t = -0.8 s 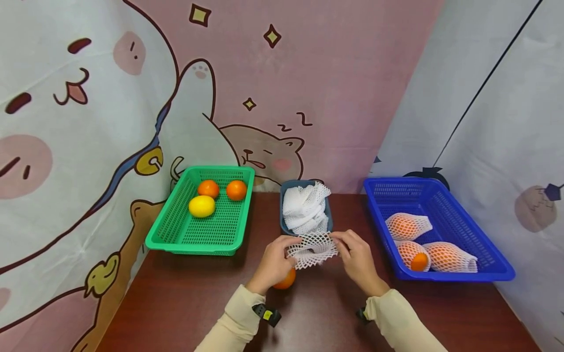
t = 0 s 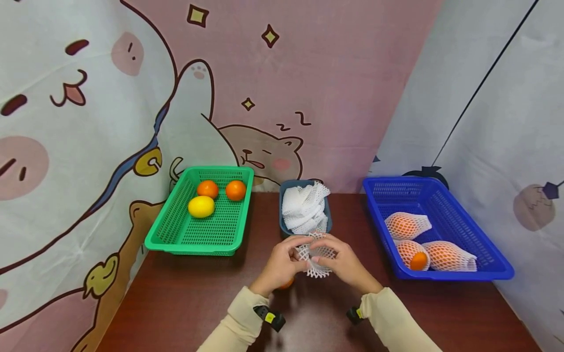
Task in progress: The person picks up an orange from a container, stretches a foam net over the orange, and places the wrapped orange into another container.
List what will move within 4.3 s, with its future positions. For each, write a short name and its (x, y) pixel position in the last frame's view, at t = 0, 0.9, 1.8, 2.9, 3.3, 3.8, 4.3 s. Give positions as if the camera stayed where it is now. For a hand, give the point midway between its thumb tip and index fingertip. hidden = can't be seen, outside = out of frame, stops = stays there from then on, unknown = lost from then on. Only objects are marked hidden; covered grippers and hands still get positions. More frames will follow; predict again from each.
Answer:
orange: (285, 282) (285, 282) (280, 273) (289, 253) (308, 253) (306, 258) (302, 259)
left hand: (319, 252) (311, 258) (288, 267) (294, 251) (312, 252) (311, 256) (309, 256)

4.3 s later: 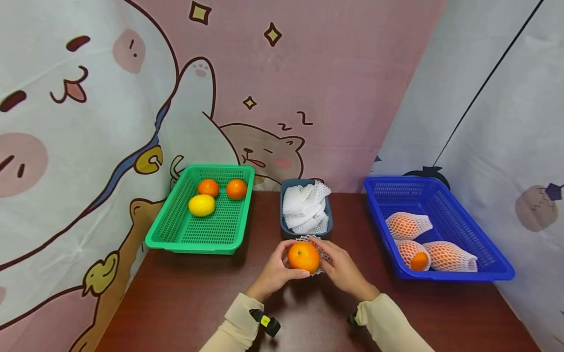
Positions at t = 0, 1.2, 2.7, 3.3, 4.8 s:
white foam net sleeve: (316, 254) (309, 245) (299, 245) stops
right hand: (321, 250) (312, 256) (309, 242) (311, 245) (321, 247)

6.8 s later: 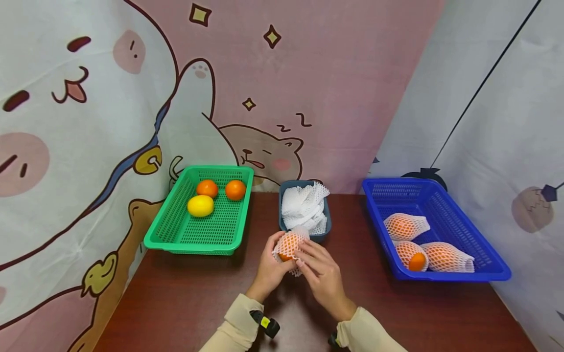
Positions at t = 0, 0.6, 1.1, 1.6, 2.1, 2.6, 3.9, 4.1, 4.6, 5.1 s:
white foam net sleeve: (291, 245) (294, 253) (300, 259) (304, 254) (302, 253) (303, 254) (325, 248) (326, 250) (342, 247) (422, 199)
orange: (290, 249) (296, 253) (302, 260) (303, 255) (302, 253) (303, 255) (325, 249) (326, 250) (341, 247) (422, 200)
left hand: (298, 247) (296, 252) (301, 251) (293, 245) (298, 247) (300, 250) (255, 245) (244, 247) (238, 250) (238, 250)
right hand: (302, 258) (324, 240) (318, 245) (319, 245) (319, 246) (317, 251) (339, 247) (340, 248) (358, 246) (439, 201)

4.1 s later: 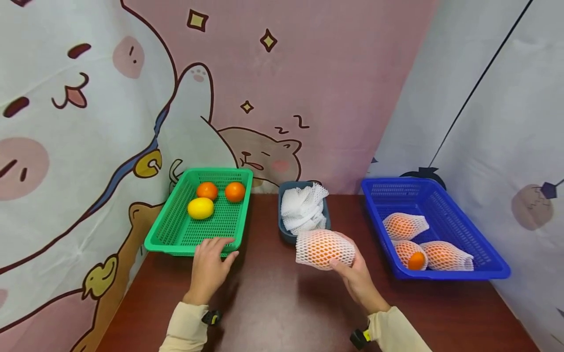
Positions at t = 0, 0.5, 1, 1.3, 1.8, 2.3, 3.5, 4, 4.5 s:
white foam net sleeve: (324, 249) (340, 247) (418, 198) (448, 198) (442, 220) (438, 226) (435, 231) stops
orange: (324, 250) (339, 247) (419, 199) (448, 198) (442, 221) (435, 227) (435, 231) stops
right hand: (338, 248) (356, 245) (436, 199) (462, 196) (457, 217) (447, 224) (462, 224) (445, 197) (344, 238)

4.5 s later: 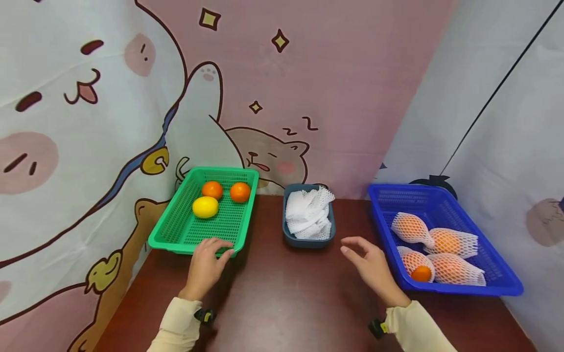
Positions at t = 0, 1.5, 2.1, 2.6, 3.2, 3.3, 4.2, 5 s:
yellow lemon: (205, 207) (209, 208) (207, 208) (208, 209) (212, 204) (213, 202) (265, 231) (295, 284)
left hand: (239, 250) (218, 203) (211, 204) (214, 206) (218, 201) (219, 199) (275, 229) (304, 282)
right hand: (350, 244) (333, 245) stops

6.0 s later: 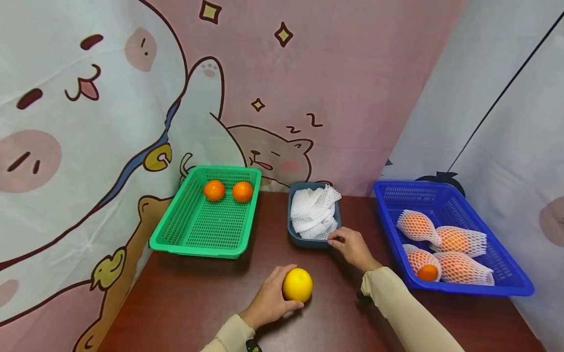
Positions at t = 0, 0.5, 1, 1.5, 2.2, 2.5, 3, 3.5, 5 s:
yellow lemon: (297, 286) (303, 282) (323, 260) (343, 266) (332, 276) (310, 283) (307, 284) (305, 284) (304, 288)
left hand: (307, 286) (308, 283) (317, 264) (347, 268) (342, 273) (322, 279) (318, 280) (309, 271) (250, 248)

